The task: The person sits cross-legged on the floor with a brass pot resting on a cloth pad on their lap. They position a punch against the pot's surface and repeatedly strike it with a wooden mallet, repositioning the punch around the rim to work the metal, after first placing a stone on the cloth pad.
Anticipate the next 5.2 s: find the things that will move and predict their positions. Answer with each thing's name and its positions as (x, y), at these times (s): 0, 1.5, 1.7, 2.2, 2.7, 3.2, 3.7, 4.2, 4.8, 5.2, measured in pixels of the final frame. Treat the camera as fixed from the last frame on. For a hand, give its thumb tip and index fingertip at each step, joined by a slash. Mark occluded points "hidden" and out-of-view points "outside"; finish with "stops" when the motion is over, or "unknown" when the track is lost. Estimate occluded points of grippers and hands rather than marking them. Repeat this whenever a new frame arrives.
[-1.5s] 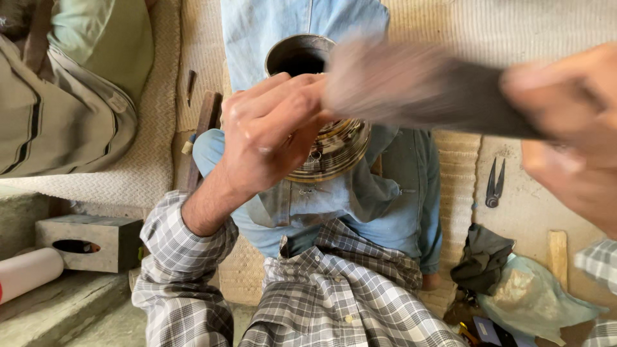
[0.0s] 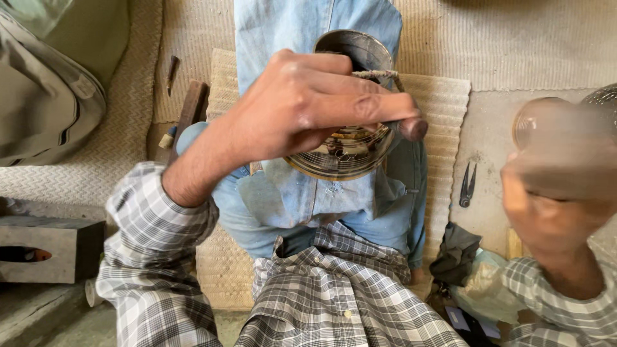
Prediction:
dark wooden mallet: (571, 159) (437, 88) (456, 78) (491, 102) (521, 98) (565, 171) (508, 117) (475, 94) (444, 97) (459, 105)
metal punch with red band: (397, 126) hidden hidden hidden (432, 98) (450, 137) (407, 102) hidden hidden hidden
left hand: (346, 115)/(409, 100) (319, 121)/(261, 78) (341, 114)/(328, 85) (361, 113)/(367, 93) (399, 105)/(445, 81) (382, 117)/(470, 108) (378, 108)/(422, 82) (358, 104)/(381, 88) (324, 126)/(293, 108) (323, 137)/(294, 114)
right hand: (524, 160)/(550, 154) (556, 118)/(470, 75) (555, 108)/(515, 55) (563, 128)/(542, 87) (523, 147)/(580, 97) (498, 159)/(548, 150) (494, 148)/(567, 120) (534, 120)/(584, 81) (525, 102)/(541, 43) (549, 107)/(507, 52)

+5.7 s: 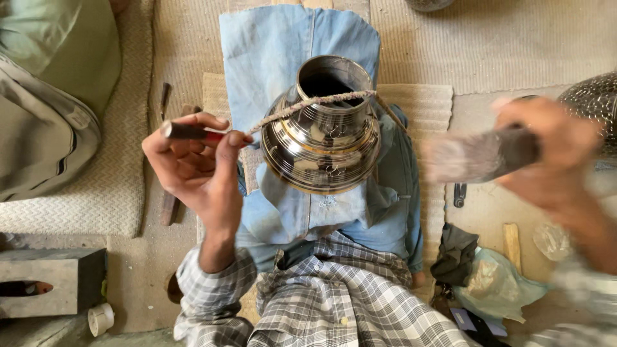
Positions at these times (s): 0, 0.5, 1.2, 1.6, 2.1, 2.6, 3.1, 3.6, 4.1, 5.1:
dark wooden mallet: (487, 156) (419, 230) (447, 248) (447, 248) (447, 248) (447, 248) (447, 248) (447, 248) (447, 248) (557, 126)
metal punch with red band: (201, 135) (255, 126) (253, 116) (248, 115) (255, 125) (309, 99) (299, 111) (268, 173) (309, 177) (385, 123)
left hand: (236, 132)/(195, 125) (263, 130)/(253, 110) (258, 132)/(252, 103) (251, 132)/(245, 103) (258, 145)/(256, 116) (294, 111)/(308, 89) (293, 116)/(302, 90) (287, 163)/(261, 158) (325, 172)/(320, 163) (383, 133)/(388, 98)
right hand: (479, 147)/(492, 117) (430, 214)/(418, 190) (345, 239)/(386, 172) (351, 231)/(399, 152) (369, 191)/(408, 117) (359, 102)/(360, 86) (393, 124)/(397, 98) outside (404, 240)/(395, 232) (499, 185)/(520, 137)

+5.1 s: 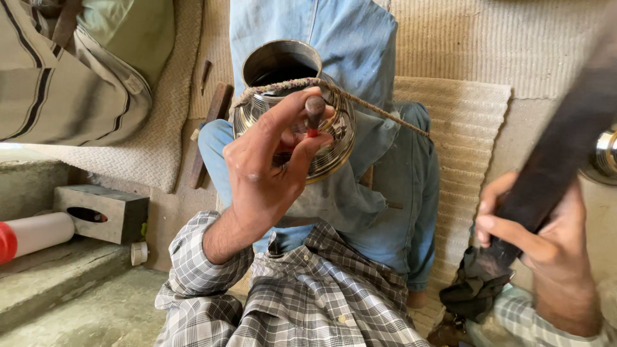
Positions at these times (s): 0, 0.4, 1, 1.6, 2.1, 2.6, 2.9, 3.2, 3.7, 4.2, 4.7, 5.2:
dark wooden mallet: (559, 154) (488, 111) (541, 103) (440, 126) (395, 110) (421, 107) (458, 92) (479, 98) (465, 116) (500, 131) (425, 173) (415, 131)
metal punch with red band: (313, 121) (307, 123) (307, 129) (316, 121) (291, 137) (302, 132) (305, 126) (309, 128) (328, 137) (343, 154) (356, 171) (285, 133)
left hand: (321, 133)/(308, 94) (315, 135)/(304, 96) (312, 138)/(307, 101) (321, 138)/(327, 93) (297, 140)/(280, 112) (308, 140)/(292, 107) (312, 137)/(304, 105) (313, 139)/(308, 104) (311, 149)/(333, 115) (326, 169)/(350, 136) (309, 166)/(369, 146) (302, 138)/(274, 102)
right hand: (486, 217)/(530, 161) (469, 187)/(503, 132) (473, 179)/(510, 113) (481, 175)/(484, 116) (492, 166)/(441, 99) (509, 154)/(458, 82) (504, 156)/(493, 108) (488, 165)/(494, 105) (461, 168)/(493, 121) (449, 184)/(481, 149) (440, 199)/(466, 175) (453, 163)/(469, 123)

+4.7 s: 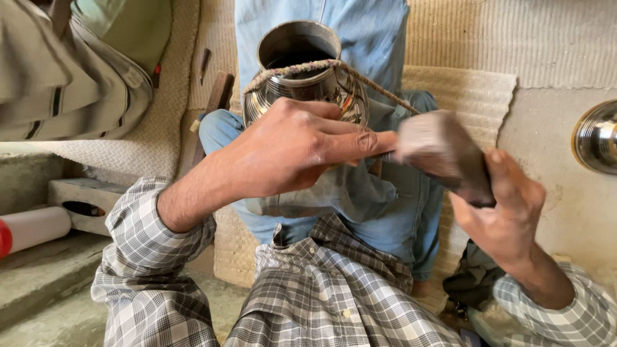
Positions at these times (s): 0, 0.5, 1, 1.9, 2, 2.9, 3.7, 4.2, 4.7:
dark wooden mallet: (451, 159) (449, 115) (414, 107) (444, 166) (426, 161) (460, 116) (470, 135) (504, 163) (559, 144)
metal punch with red band: (384, 157) (312, 117) hidden hidden hidden hidden (374, 124) (402, 143) (375, 124)
left hand: (331, 153)/(400, 131) (328, 123)/(304, 84) (307, 142)/(296, 140) (318, 152)/(291, 145) (315, 151)/(286, 143) (328, 134)/(309, 129) (354, 133)/(397, 91) (374, 154)/(426, 124) (353, 141)/(400, 100)
right hand: (460, 187)/(489, 161) (478, 149)/(511, 104) (522, 130)/(435, 87) (507, 184)/(412, 160) (524, 176)/(414, 143) (562, 141)/(490, 77) (509, 166)/(531, 132) (451, 191)/(489, 164) (476, 174)/(552, 141)

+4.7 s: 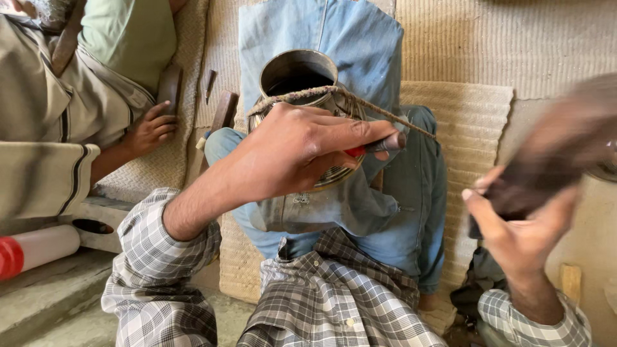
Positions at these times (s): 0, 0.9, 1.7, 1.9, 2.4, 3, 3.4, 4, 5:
dark wooden mallet: (550, 159) (437, 134) (376, 201) (367, 219) (403, 182) (443, 166) (456, 170) (457, 182) (439, 167)
metal punch with red band: (371, 147) (330, 145) (287, 170) (277, 176) (299, 172) (330, 166) (355, 162) (390, 173) (329, 166)
left hand: (351, 162)/(393, 125) (325, 155)/(332, 119) (284, 163)/(266, 154) (298, 170)/(273, 157) (313, 168)/(283, 148) (338, 164)/(337, 146) (350, 165)/(369, 143) (368, 180)/(418, 158) (325, 169)/(328, 154)
right hand: (473, 189)/(543, 157) (478, 171)/(472, 104) (479, 216)/(390, 181) (458, 237)/(377, 203) (516, 203)/(425, 166) (510, 201)/(496, 157) (503, 195)/(517, 157) (452, 212)/(501, 177) (498, 206)/(475, 160)

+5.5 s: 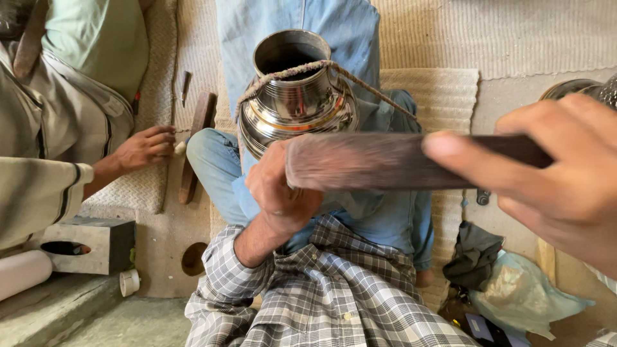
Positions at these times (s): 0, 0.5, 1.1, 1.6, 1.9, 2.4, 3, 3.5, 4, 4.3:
dark wooden mallet: (419, 161) (415, 164) (444, 163) (511, 121) (538, 147) (429, 130) (518, 71) (343, 78) (409, 97) (449, 109)
metal punch with red band: (299, 144) (269, 150) (247, 99) (254, 105) (251, 106) (261, 127) (254, 115) (217, 115) (223, 111) (247, 126)
left hand: (330, 158)/(297, 144) (303, 153)/(272, 139) (259, 123)/(237, 66) (263, 131)/(251, 68) (258, 133)/(246, 75) (259, 142)/(270, 101) (255, 133)/(250, 84) (233, 120)/(203, 73) (238, 133)/(213, 79) (250, 141)/(241, 98)
right hand: (504, 169)/(446, 140) (482, 177)/(458, 146) (404, 183)/(441, 157) (438, 170)/(472, 135) (472, 150)/(495, 138) (459, 167)/(445, 106) (465, 146)/(469, 98) (398, 96)/(356, 15) unknown

